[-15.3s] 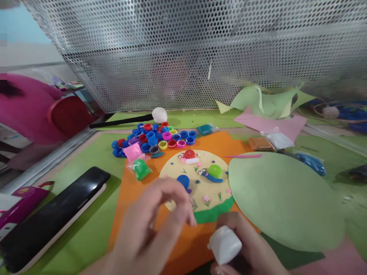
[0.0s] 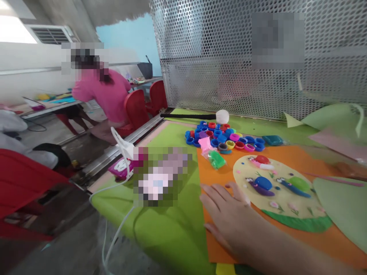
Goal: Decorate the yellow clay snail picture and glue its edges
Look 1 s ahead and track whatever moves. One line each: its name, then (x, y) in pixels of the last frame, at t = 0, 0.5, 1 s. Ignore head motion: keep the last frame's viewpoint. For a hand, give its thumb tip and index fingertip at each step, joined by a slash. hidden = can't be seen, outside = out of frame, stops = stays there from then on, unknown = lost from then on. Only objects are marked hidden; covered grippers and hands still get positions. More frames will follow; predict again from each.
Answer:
right hand: (203, 220)/(201, 199) (204, 221)/(202, 200) (176, 186)/(152, 162)

